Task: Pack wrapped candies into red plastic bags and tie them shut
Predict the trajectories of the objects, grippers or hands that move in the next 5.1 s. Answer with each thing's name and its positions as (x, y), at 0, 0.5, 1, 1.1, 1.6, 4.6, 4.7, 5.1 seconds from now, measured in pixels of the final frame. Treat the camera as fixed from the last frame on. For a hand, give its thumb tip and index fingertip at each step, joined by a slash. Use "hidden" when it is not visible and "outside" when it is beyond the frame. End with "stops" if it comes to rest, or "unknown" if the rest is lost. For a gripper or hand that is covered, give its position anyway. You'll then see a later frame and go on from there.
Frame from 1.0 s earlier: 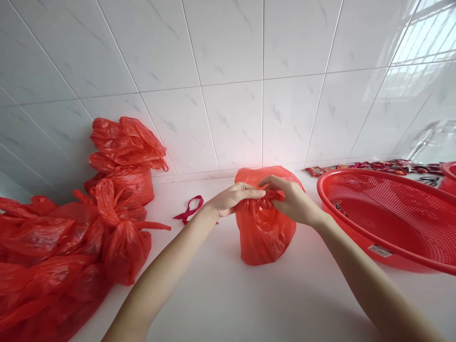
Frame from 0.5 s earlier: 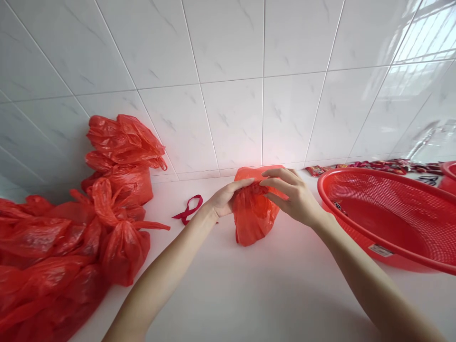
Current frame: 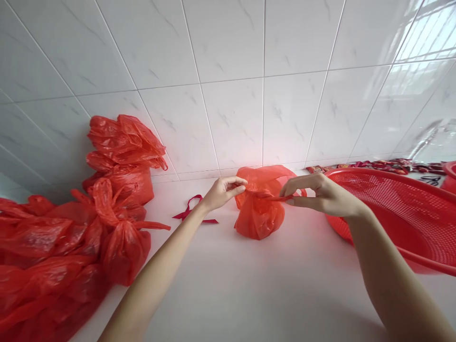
filled red plastic bag: (259, 214) (265, 219) (276, 225) (277, 222) (273, 221) hidden (69, 214) (69, 214)
left hand: (249, 188)/(248, 186) (260, 193)/(259, 187) (272, 194)/(274, 206) (268, 194)/(267, 206) (262, 195)/(254, 205) unknown
right hand: (286, 200)/(283, 205) (287, 175)/(288, 186) (292, 175)/(295, 190) (298, 181)/(301, 195) (308, 202)/(306, 213) (292, 182)/(287, 179) (292, 185)/(286, 178) (284, 194)/(282, 189)

